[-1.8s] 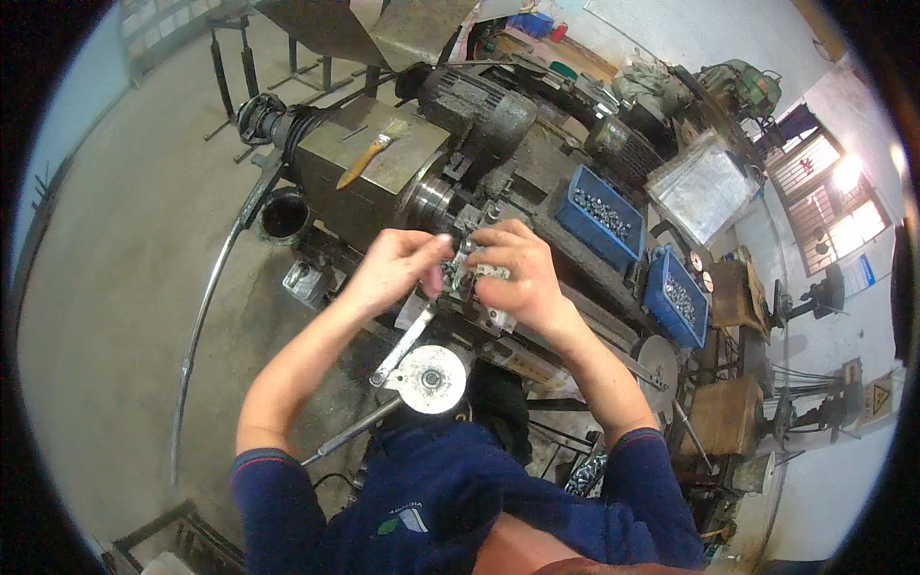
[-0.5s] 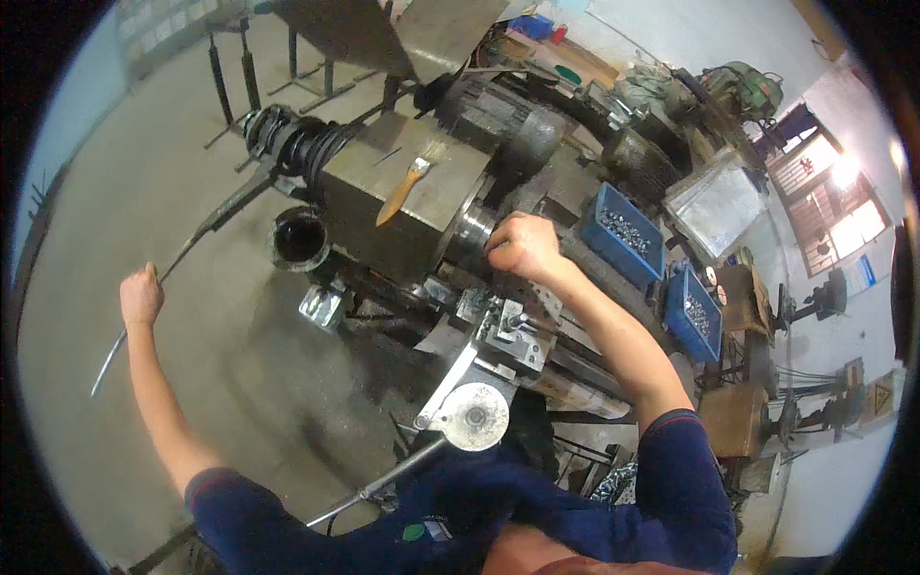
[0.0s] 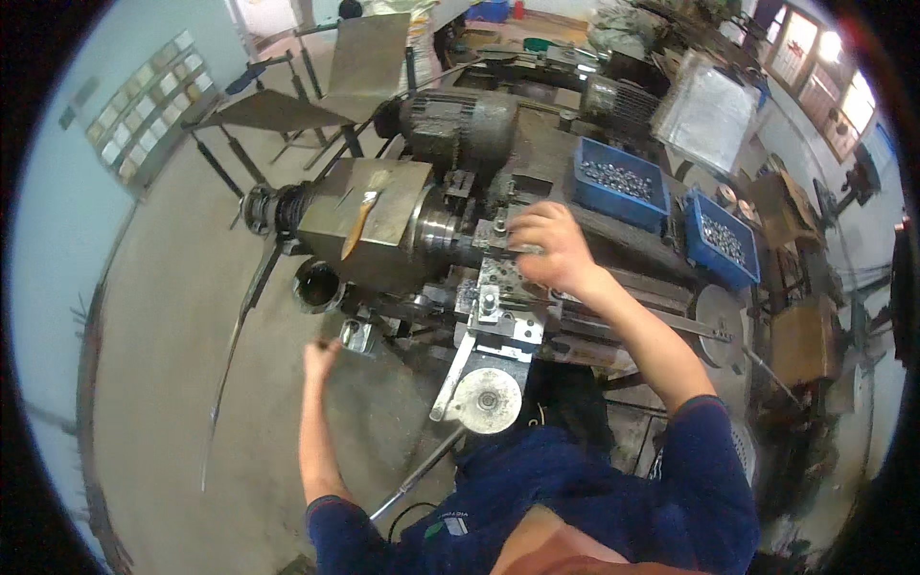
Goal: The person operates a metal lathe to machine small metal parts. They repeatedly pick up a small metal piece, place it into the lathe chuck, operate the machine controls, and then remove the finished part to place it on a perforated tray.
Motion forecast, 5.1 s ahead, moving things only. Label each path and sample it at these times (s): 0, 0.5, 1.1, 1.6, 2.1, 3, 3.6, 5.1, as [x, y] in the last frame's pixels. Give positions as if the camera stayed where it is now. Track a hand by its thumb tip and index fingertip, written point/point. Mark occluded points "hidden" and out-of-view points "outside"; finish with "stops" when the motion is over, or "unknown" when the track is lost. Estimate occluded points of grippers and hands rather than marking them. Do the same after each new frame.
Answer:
long curved steel collet lever: [234, 338] [234, 338] [234, 338] [234, 338] [234, 338] [234, 338] [234, 338] [275, 333]
steel feed lever with large grey disc: [772, 377] [772, 377] [765, 386] [732, 427] [734, 420] [771, 384] [770, 393] [770, 393]
steel lathe carriage with perforated tool plate: [510, 285] [510, 285] [499, 278] [484, 275] [477, 278] [514, 277] stops
small shiny metal nut: [464, 239] [464, 239] [464, 239] [464, 239] [464, 239] [464, 239] [464, 239] [494, 210]
left hand: [327, 341]/[319, 338] [352, 340]/[342, 334] [425, 449]/[421, 428] [438, 446]/[439, 438] [437, 446]/[436, 443] [381, 379]/[375, 375] [366, 324]/[357, 331] [280, 394]/[271, 399]
right hand: [527, 262]/[518, 243] [729, 356]/[732, 342] [755, 380]/[759, 376] [725, 420]/[737, 411] [729, 415]/[740, 407] [753, 384]/[771, 371] [741, 407]/[745, 405] [501, 225]/[504, 219]

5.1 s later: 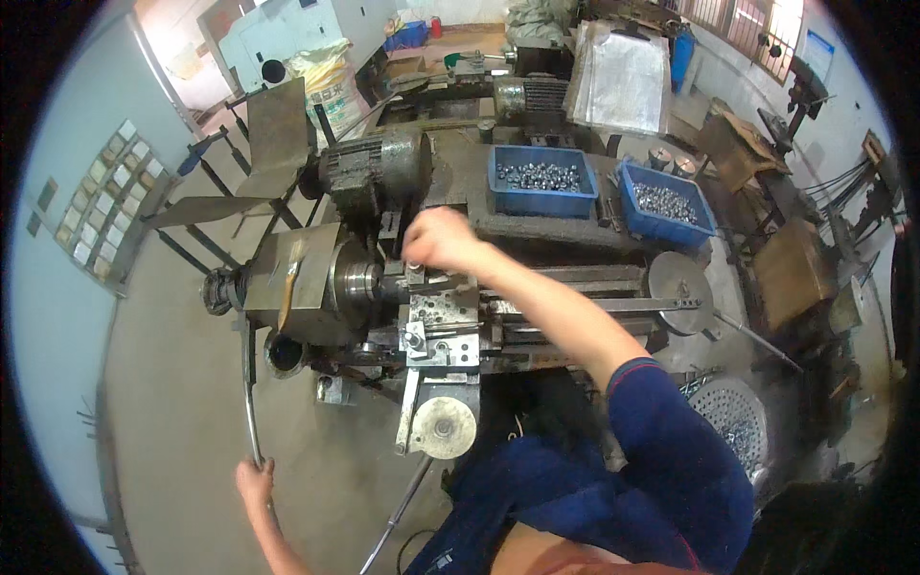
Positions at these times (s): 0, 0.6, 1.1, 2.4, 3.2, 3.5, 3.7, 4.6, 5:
long curved steel collet lever: [249, 402] [256, 381] [245, 431] [245, 431] [245, 431] [245, 431] [245, 431] [256, 427] [216, 405]
small shiny metal nut: hidden hidden hidden [679, 363] [466, 339] [425, 328] [396, 289] [394, 282] [390, 280]
left hand: [272, 455]/[265, 461] [261, 426]/[261, 424] [273, 418]/[275, 420] [291, 400]/[280, 384] [462, 339]/[467, 309] [417, 331]/[423, 305] [334, 355]/[334, 335] [263, 439]/[254, 440] [209, 427]/[206, 422]
right hand: [419, 259]/[423, 252] [618, 268]/[613, 249] [704, 442]/[706, 443] [671, 392]/[673, 371] [501, 374]/[475, 354] [467, 349]/[439, 338] [424, 309]/[406, 297] [408, 288]/[401, 282] [401, 286]/[399, 280]

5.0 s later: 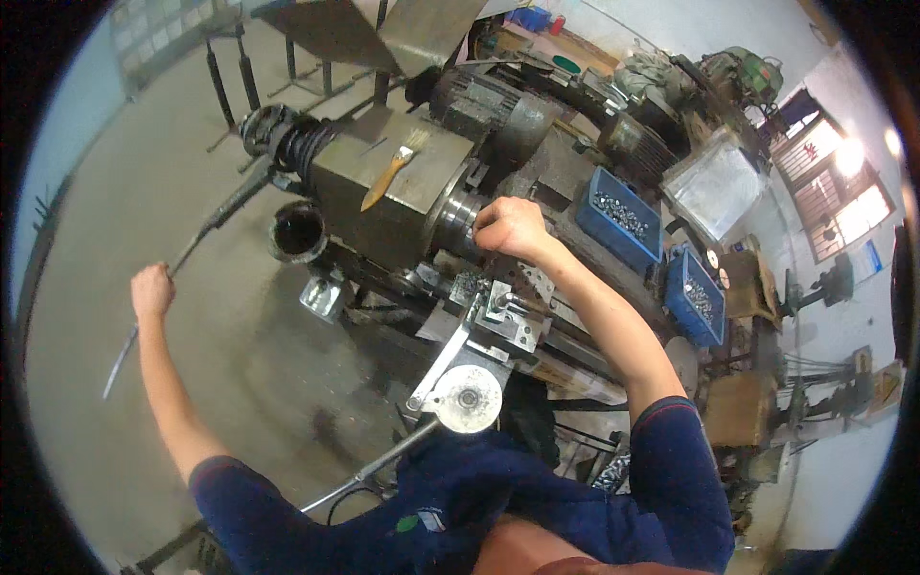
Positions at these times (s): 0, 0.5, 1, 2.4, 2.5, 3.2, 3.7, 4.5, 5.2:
long curved steel collet lever: [184, 256] [197, 252] [197, 252] [197, 252] [197, 252] [197, 252] [197, 252] [185, 267] [239, 278]
steel feed lever with white disc: [369, 470] [369, 470] [369, 470] [352, 456] [354, 455] [369, 464] stops
steel feed lever with large grey disc: [706, 443] [706, 443] [708, 445] [687, 447] [700, 432] [704, 449] [713, 444] stops
small metal switch handle: [316, 293] [317, 290] [308, 292] [346, 294] [346, 294] [310, 289] [317, 289] [318, 296] [318, 296]
small shiny metal nut: [476, 227] [474, 226] [474, 226] [474, 226] [474, 226] [474, 226] [474, 226] [461, 224] [610, 227]
left hand: [162, 277]/[161, 269] [314, 295]/[304, 282] [298, 322]/[290, 304] [382, 433]/[380, 431] [384, 435]/[381, 433] [308, 314]/[296, 302] [329, 285]/[318, 290] [169, 291]/[158, 297] [236, 316]/[237, 315]
right hand: [486, 239]/[481, 232] [626, 317]/[625, 295] [692, 418]/[701, 400] [678, 444]/[689, 437] [688, 429]/[698, 422] [683, 445]/[703, 436] [669, 448]/[672, 445] [480, 246]/[471, 234] [598, 242]/[594, 234]

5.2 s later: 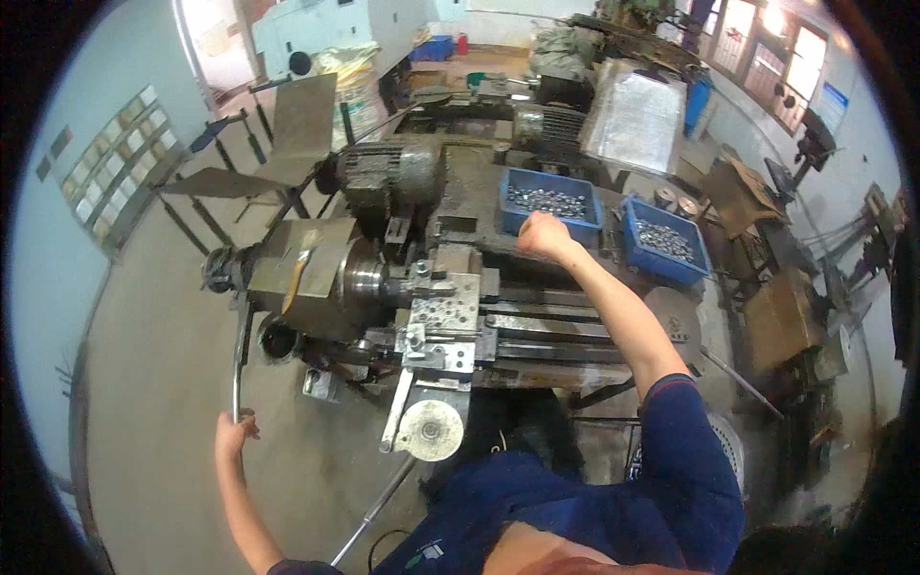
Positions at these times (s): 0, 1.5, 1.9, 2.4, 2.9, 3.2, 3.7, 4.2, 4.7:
long curved steel collet lever: [237, 388] [233, 410] [233, 410] [233, 410] [233, 410] [233, 410] [240, 425] [196, 389] [205, 382]
small shiny metal nut: hidden hidden [618, 357] [493, 341] [446, 324] [396, 281] stops
left hand: [251, 418]/[252, 417] [246, 408]/[237, 407] [375, 364]/[371, 338] [492, 337]/[499, 314] [429, 324]/[437, 302] [252, 377]/[244, 360] [251, 436]/[237, 433] [184, 407]/[182, 405] [249, 388]/[241, 380]
right hand: [522, 242]/[518, 235] [683, 465]/[687, 462] [625, 399]/[620, 370] [519, 385]/[499, 352] [479, 353]/[454, 330] [416, 297]/[405, 286] [414, 293]/[404, 289] [411, 292]/[406, 285] [444, 282]/[431, 267]

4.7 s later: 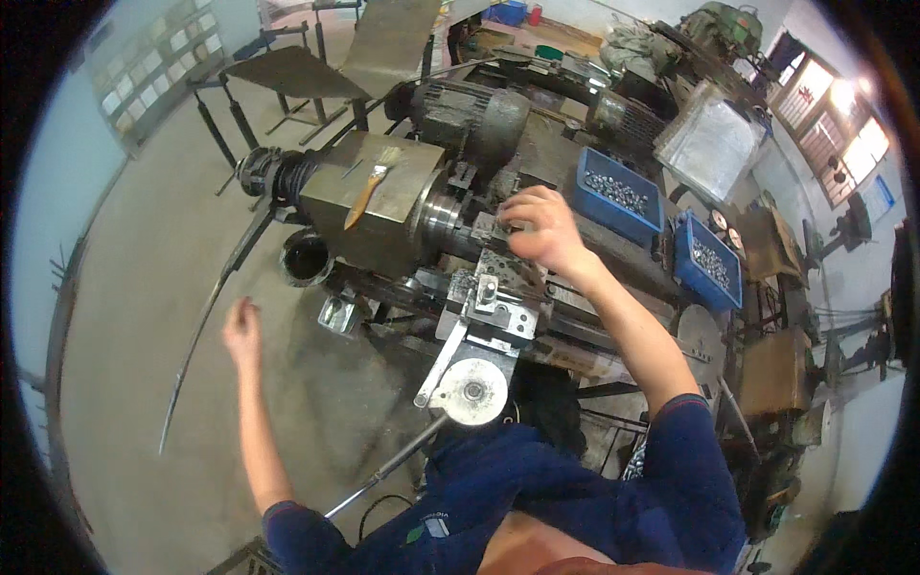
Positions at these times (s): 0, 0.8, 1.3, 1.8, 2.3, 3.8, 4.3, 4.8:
long curved steel collet lever: [208, 306] [208, 306] [208, 306] [208, 306] [208, 306] [208, 306] [208, 306] [194, 326]
steel feed lever with large grey disc: [740, 418] [743, 412] [733, 419] [700, 439] [709, 426] [741, 413] stops
steel lathe carriage with perforated tool plate: [507, 280] [507, 280] [501, 272] [485, 270] [491, 275] [507, 272] stops
small shiny metal nut: [464, 230] [464, 230] [464, 230] [464, 230] [464, 230] [464, 230] [464, 230] [442, 230]
left hand: [260, 310]/[251, 300] [317, 341]/[311, 323] [390, 423]/[387, 403] [414, 432]/[411, 431] [398, 439]/[401, 437] [341, 305]/[333, 315] [334, 316]/[322, 311] [188, 322]/[186, 331]
right hand: [521, 240]/[511, 221] [718, 390]/[726, 373] [721, 409]/[725, 408] [695, 437]/[702, 435] [705, 427]/[714, 421] [705, 398]/[708, 391] [663, 284]/[660, 262] [472, 237]/[467, 229]

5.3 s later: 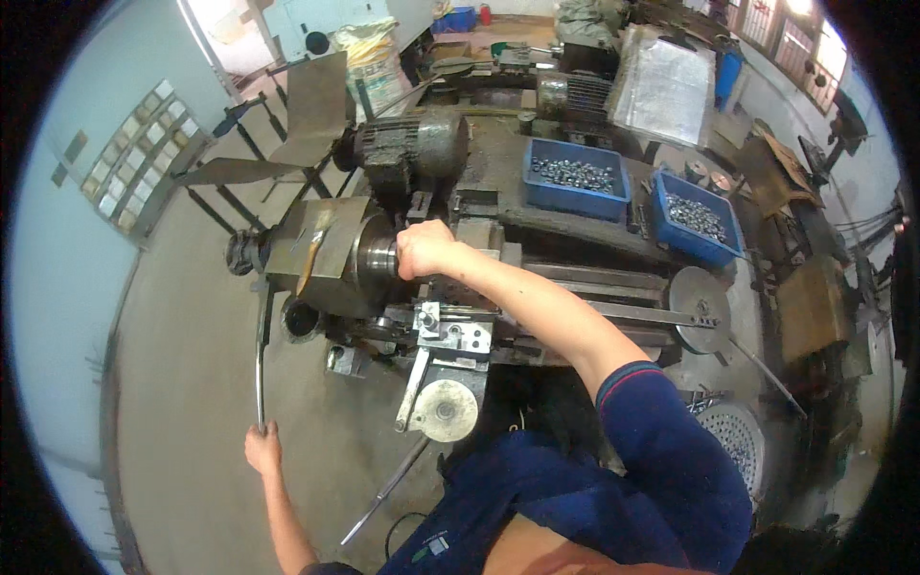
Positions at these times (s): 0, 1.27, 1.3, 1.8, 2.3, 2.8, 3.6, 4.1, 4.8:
long curved steel collet lever: [260, 388] [304, 329] [304, 329] [304, 329] [304, 329] [304, 329] [261, 409] [265, 413] [218, 379]
small shiny metal nut: hidden hidden hidden hidden [538, 329] [481, 328] [413, 258] [414, 259] [422, 262]
left hand: [266, 417]/[264, 433] [271, 392]/[271, 395] [273, 389]/[272, 393] [264, 384]/[262, 388] [455, 327]/[468, 330] [484, 326]/[483, 336] [269, 422]/[259, 430] [277, 424]/[264, 432] [207, 397]/[205, 394]
right hand: [415, 266]/[415, 258] [731, 451]/[733, 450] [726, 456]/[729, 456] [716, 446]/[723, 445] [559, 367]/[546, 348] [503, 369]/[486, 351] [432, 269]/[422, 266] [435, 269]/[423, 264] [434, 270]/[429, 263]

